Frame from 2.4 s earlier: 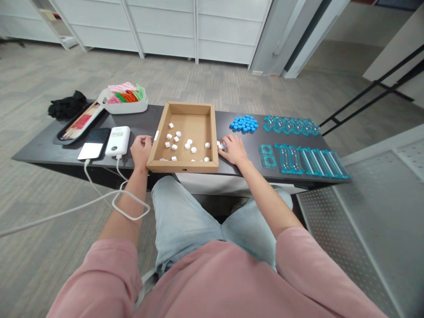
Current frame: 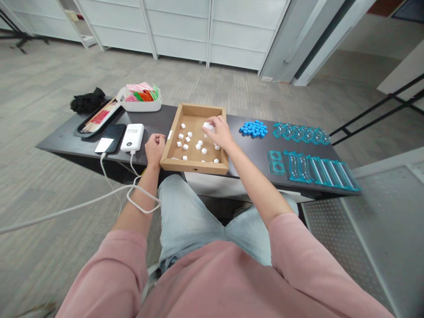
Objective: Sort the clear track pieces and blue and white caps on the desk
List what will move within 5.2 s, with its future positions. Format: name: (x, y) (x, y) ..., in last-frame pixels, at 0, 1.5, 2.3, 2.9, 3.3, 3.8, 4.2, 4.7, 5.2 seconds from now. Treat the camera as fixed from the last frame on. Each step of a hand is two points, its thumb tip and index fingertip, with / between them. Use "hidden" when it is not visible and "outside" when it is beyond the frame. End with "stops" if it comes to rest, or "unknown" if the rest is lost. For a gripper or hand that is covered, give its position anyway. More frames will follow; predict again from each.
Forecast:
handful of blue caps: (251, 130) (251, 130) (244, 130) (240, 139) (240, 141) (242, 133) (196, 141) (191, 142) (191, 142)
few blue caps: hidden hidden hidden hidden hidden hidden (251, 144) (243, 141) (236, 138)
right hand: (203, 126)/(204, 123) (215, 127)/(217, 125) (236, 133)/(241, 127) (232, 140)/(235, 136) (233, 141)/(235, 139) (235, 132)/(236, 131) (193, 130)/(194, 128) (237, 138)/(243, 133) (230, 141)/(235, 129)

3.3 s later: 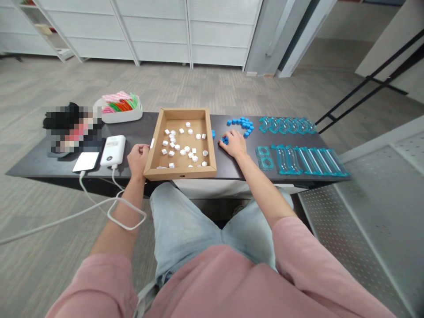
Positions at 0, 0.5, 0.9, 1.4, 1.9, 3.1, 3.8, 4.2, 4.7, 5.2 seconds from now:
handful of blue caps: (227, 140) (228, 132) (181, 145) (176, 148) (176, 148) (176, 148) hidden hidden hidden hidden
few blue caps: hidden hidden (236, 142) (228, 140) (222, 138) (194, 128) hidden hidden hidden hidden
handful of blue caps: (245, 123) (245, 123) (245, 123) (245, 123) (245, 123) (245, 123) (242, 123) (238, 121) (221, 127) (220, 135)
right hand: (220, 141)/(222, 138) (220, 131)/(221, 130) (175, 135)/(177, 132) (223, 137)/(229, 131) (218, 141)/(221, 128) (191, 125)/(191, 129) (233, 128)/(248, 116) (229, 122)/(239, 115) (217, 130)/(216, 126) (215, 137)/(217, 134)

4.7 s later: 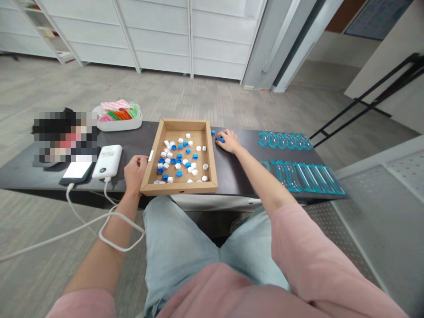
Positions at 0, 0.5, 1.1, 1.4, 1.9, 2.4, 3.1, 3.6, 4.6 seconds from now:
handful of blue caps: (221, 140) (220, 149) (221, 145) (227, 137) (188, 156) hidden hidden hidden hidden
small bunch of blue caps: hidden hidden hidden (229, 159) (229, 159) (229, 158) (227, 161) (186, 164) hidden
blue cap: hidden hidden hidden hidden hidden hidden (216, 155) (208, 150) (191, 138)
right hand: (217, 142)/(216, 138) (215, 149)/(217, 146) (217, 146)/(219, 145) (222, 134)/(224, 137) (182, 141)/(187, 146) (227, 147)/(234, 142) (222, 157)/(222, 158) (187, 157)/(188, 158) (192, 142)/(187, 136)

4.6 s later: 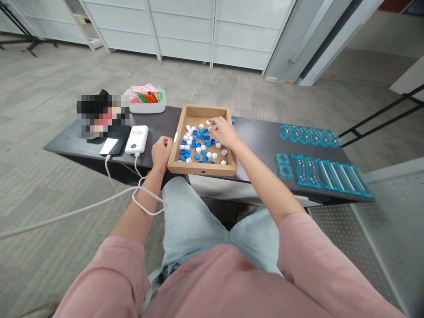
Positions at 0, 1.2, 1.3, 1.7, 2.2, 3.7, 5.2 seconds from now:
blue cap: (234, 122) (235, 128) (238, 131) (245, 126) (224, 135) hidden hidden
clear square track pieces: (284, 166) (284, 166) (284, 166) (284, 166) (284, 166) (263, 154) (209, 123)
right hand: (212, 128)/(208, 122) (233, 129)/(231, 129) (233, 133)/(231, 132) (237, 124)/(238, 127) (227, 138)/(225, 139) (260, 157)/(261, 154) (313, 155)/(317, 150)

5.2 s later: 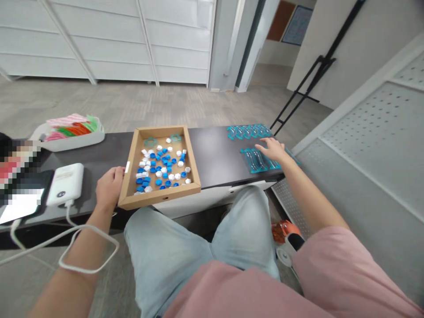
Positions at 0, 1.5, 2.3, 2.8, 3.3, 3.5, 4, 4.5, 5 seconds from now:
bunch of clear long track pieces: (257, 160) (215, 155) (190, 135) (160, 163) hidden hidden hidden hidden hidden
bunch of clear curved track pieces: (238, 133) (238, 133) (238, 133) (238, 133) (238, 133) (236, 133) (224, 139) (207, 148) (186, 139)
right hand: (255, 146)/(258, 142) (214, 164)/(217, 159) (190, 155)/(191, 149) (160, 164)/(160, 158) (196, 140)/(196, 135) (226, 138)/(231, 128) (217, 149)/(221, 144) (212, 156)/(210, 153) (195, 149)/(191, 145)

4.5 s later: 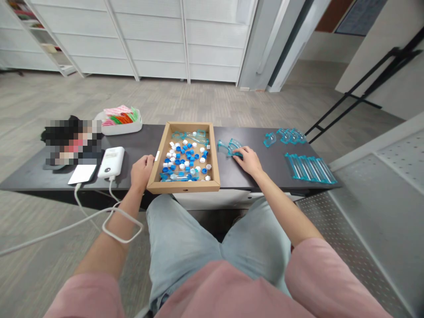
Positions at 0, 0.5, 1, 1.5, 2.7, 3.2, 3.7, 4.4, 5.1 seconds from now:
bunch of clear curved track pieces: (231, 148) (210, 136) (185, 144) hidden hidden hidden hidden hidden hidden
clear curved track piece: (270, 140) (270, 140) (270, 140) (270, 140) (204, 136) hidden hidden hidden hidden
bunch of clear curved track pieces: (291, 136) (291, 136) (291, 136) (291, 136) (291, 136) (289, 136) (271, 135) (241, 147) (187, 161)
right hand: (234, 156)/(233, 153) (218, 147)/(216, 143) (187, 151)/(184, 142) (244, 134)/(251, 126) (204, 134)/(204, 132) (285, 135)/(296, 130) (265, 141)/(269, 136) (243, 155)/(242, 152) (195, 162)/(194, 158)

